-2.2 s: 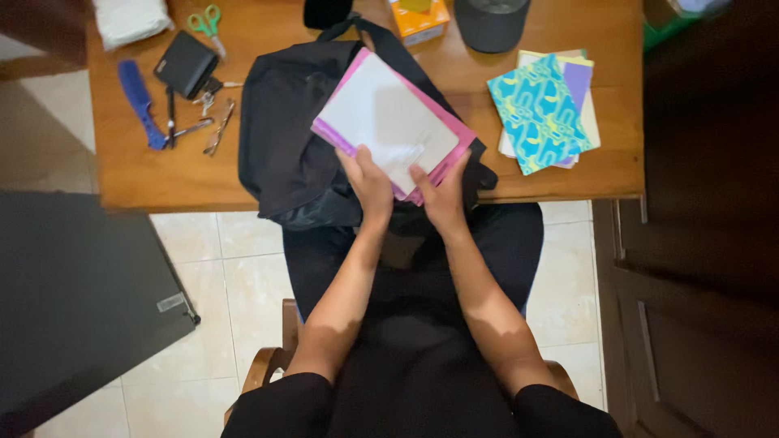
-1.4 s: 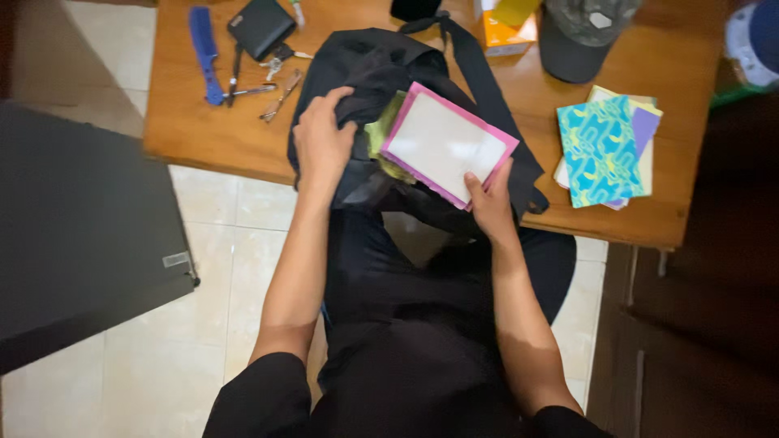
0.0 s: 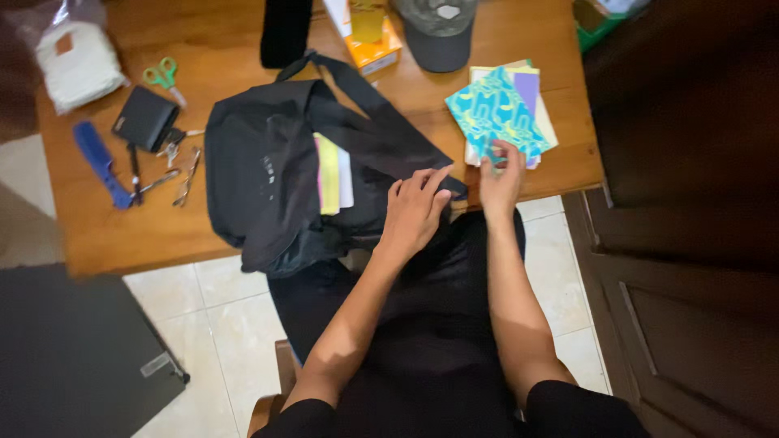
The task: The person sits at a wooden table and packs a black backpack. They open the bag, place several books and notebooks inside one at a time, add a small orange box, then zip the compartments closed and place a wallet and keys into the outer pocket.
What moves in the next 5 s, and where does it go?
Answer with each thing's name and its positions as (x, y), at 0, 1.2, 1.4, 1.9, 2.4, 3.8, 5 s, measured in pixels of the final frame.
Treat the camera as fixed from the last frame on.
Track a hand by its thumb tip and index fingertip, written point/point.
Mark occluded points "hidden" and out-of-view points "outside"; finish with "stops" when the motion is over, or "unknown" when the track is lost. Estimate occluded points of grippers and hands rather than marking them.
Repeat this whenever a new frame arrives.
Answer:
black backpack: (304, 170) (304, 170) (304, 170) (250, 162) (250, 192) (316, 189) (279, 185)
teal patterned notebook: (497, 118) (411, 141) (403, 155) (337, 176) (297, 188) (308, 195) (308, 195)
white and purple book: (523, 97) (523, 97) (523, 97) (523, 97) (523, 97) (516, 121) (351, 178)
left hand: (445, 195)/(448, 167) (389, 151)/(357, 124) (333, 167)/(308, 142) (228, 206)/(219, 174) (253, 225)/(247, 185) (487, 191)/(489, 170) (287, 231)/(258, 197)
right hand: (485, 159)/(495, 142) (448, 169)/(455, 153) (435, 171)/(437, 160) (366, 184)/(368, 174) (293, 194)/(297, 165) (515, 169)/(535, 164) (390, 186)/(398, 164)

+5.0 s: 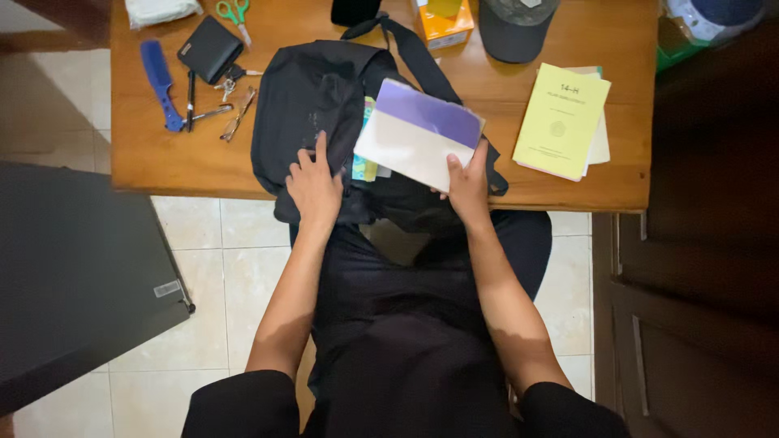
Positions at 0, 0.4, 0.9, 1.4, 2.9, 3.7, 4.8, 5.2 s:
black backpack: (341, 128) (332, 113) (347, 130) (347, 130) (347, 130) (347, 130) (297, 115) (307, 118)
white and purple book: (419, 135) (386, 142) hidden hidden hidden hidden hidden hidden
yellow booklet: (562, 120) (562, 120) (562, 120) (582, 117) (505, 119) (406, 117) (355, 113) (328, 116)
pink patterned booklet: hidden hidden hidden hidden (454, 101) (487, 131) stops
left hand: (339, 174)/(321, 133) (300, 147)/(290, 108) (375, 170)/(368, 128) (522, 169)/(534, 142) (470, 136)/(464, 119) (367, 129)/(350, 115) (237, 81)/(238, 62) (244, 89)/(242, 69)
right hand: (451, 154)/(465, 135) (394, 145)/(406, 127) (384, 140)/(390, 119) (560, 158)/(589, 145) (544, 154)/(555, 146) (442, 147)/(462, 116) (380, 117)/(390, 91) (308, 113)/(327, 91)

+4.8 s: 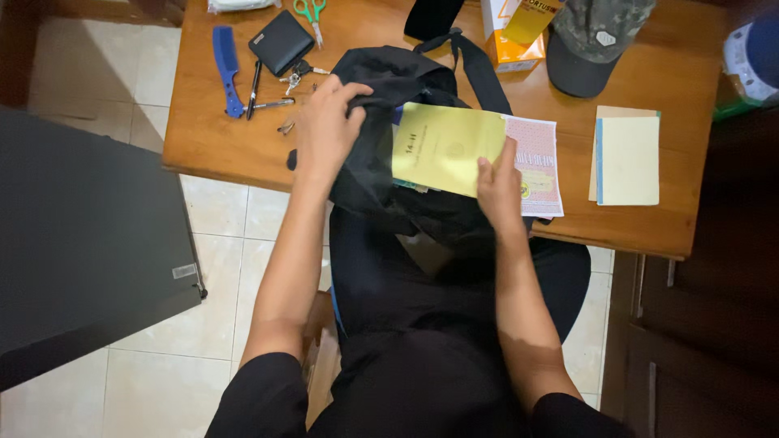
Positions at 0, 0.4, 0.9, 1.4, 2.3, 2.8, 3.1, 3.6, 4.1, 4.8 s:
black backpack: (383, 140) (388, 143) (404, 148) (404, 148) (404, 148) (406, 142) (408, 143) (422, 161) stops
yellow booklet: (448, 148) (408, 143) (426, 140) (426, 140) (426, 140) (426, 140) hidden hidden hidden hidden
pink patterned booklet: (533, 167) (533, 167) (557, 167) (568, 174) (535, 137) (484, 167) (440, 140) hidden hidden hidden
cream notebook with blue spine: (628, 161) (628, 161) (628, 161) (628, 161) (628, 161) (628, 161) (628, 161) (628, 161) (628, 161) (599, 180)
left hand: (360, 109)/(367, 91) (368, 119)/(372, 100) (492, 187)/(502, 158) (533, 201)/(521, 166) (447, 177)/(418, 138) (384, 148)/(379, 138) (401, 148)/(396, 133) (478, 174)/(477, 170) (619, 218)/(612, 216) (615, 220)/(619, 185)
right hand: (482, 160)/(499, 135) (396, 141)/(418, 121) (535, 175)/(545, 164) (576, 204)/(583, 200) (562, 178)/(569, 162) (525, 175)/(522, 166) (453, 143)/(457, 136) (502, 147)/(507, 151) (639, 203)/(656, 198) (630, 218)/(664, 216)

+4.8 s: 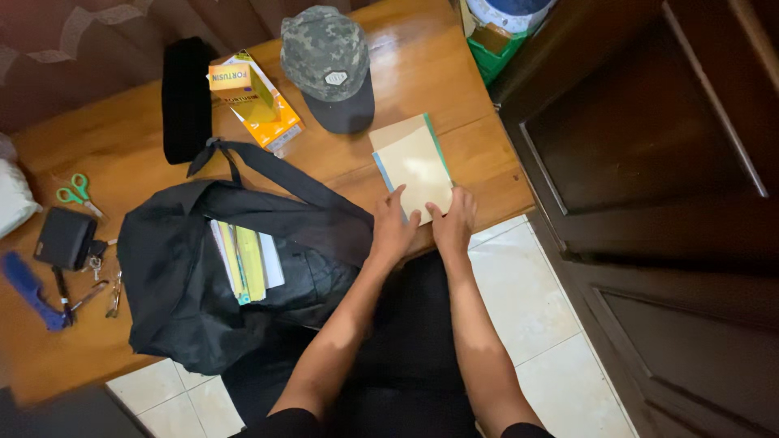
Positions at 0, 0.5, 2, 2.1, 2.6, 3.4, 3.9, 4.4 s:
black backpack: (225, 270) (225, 270) (197, 291) (201, 290) (217, 293) stops
cream notebook with blue spine: (413, 174) (404, 188) (206, 275) (206, 274) (206, 272) hidden hidden hidden
tan notebook with green spine: (404, 129) (427, 151) (409, 167) (409, 167) (409, 167) (398, 164) (292, 228) (303, 243)
left hand: (417, 213)/(400, 184) (391, 207)/(355, 177) (134, 336)/(108, 310) (146, 335)/(118, 311) (333, 266)/(327, 254) (381, 251)/(344, 216) (282, 266)/(254, 250) (214, 316)/(174, 306)
right hand: (427, 205)/(450, 186) (446, 205)/(452, 199) (204, 278)/(219, 245) (206, 279)/(224, 252) (363, 222)/(367, 227) (425, 204)/(423, 200) (357, 257)/(368, 227) (337, 252)/(342, 230)

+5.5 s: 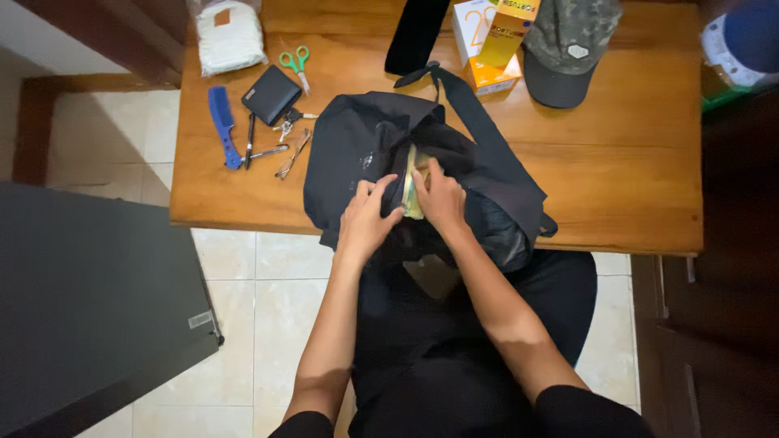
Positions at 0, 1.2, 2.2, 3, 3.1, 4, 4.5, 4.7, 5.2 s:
black backpack: (408, 176) (453, 198) (448, 196) (444, 187) (443, 186) (442, 176) (440, 187) (444, 179) (438, 180)
small yellow box: (509, 29) (509, 29) (514, 87) (500, 159) (486, 154) hidden hidden hidden hidden
orange and white phone box: (484, 51) (484, 51) (484, 51) (484, 51) (484, 51) (484, 51) (484, 51) (484, 51) (484, 32)
left hand: (402, 206)/(394, 175) (486, 176)/(486, 138) (471, 150)/(469, 123) (475, 96)/(467, 93) (479, 91)/(471, 88) (483, 101)/(473, 102) (453, 140)/(470, 121) (458, 144)/(473, 123) (482, 137)/(486, 109)
right hand: (414, 174)/(427, 162) (523, 152)/(538, 131) (540, 87)/(568, 67) (535, 165)/(548, 152) (514, 168)/(531, 151) (458, 144)/(468, 117) (476, 148)/(466, 134) (501, 125)/(498, 114) (470, 74)/(518, 30)

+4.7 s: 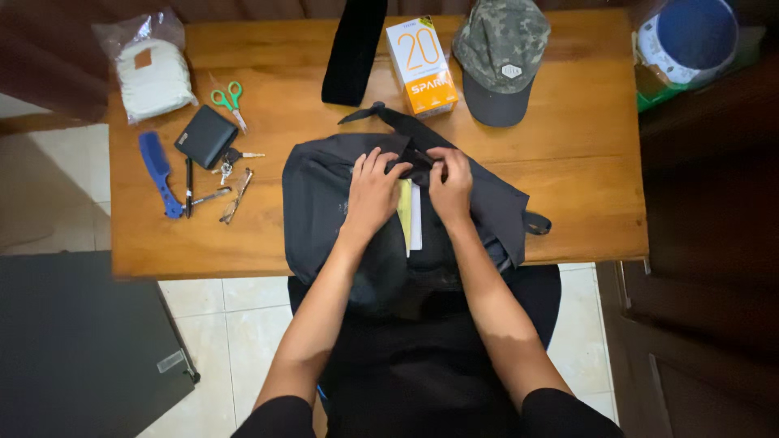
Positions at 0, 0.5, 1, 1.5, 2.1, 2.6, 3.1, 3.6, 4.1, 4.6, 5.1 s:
black backpack: (396, 213) (390, 214) (390, 214) (390, 214) (390, 214) (386, 220) (375, 223) (386, 235) stops
orange and white phone box: (421, 67) (417, 54) (410, 135) (446, 273) (480, 240) (407, 239) (357, 223) (372, 224) (387, 225) (387, 225) hidden
camouflage cap: (502, 60) (502, 60) (502, 60) (502, 60) (502, 60) (502, 60) (502, 60) (502, 60) (502, 60) (481, 79) (420, 179)
left hand: (398, 187)/(409, 166) (416, 185)/(415, 158) (421, 178)/(378, 135) (414, 259)/(412, 221) (383, 258)/(372, 246) (326, 247)/(310, 233) (322, 257)/(309, 245) (407, 274)/(395, 242) (467, 233)/(477, 201) (476, 213)/(465, 173) (419, 216)/(386, 188)
right hand: (438, 164)/(434, 154) (406, 111)/(445, 67) (401, 202)/(444, 174) (474, 234)/(476, 200) (527, 238)/(535, 217) (451, 233)/(462, 215) (363, 230)/(375, 217) (433, 230)/(427, 222) (496, 144)/(496, 133) (507, 150)/(517, 136) (501, 221)/(514, 193)

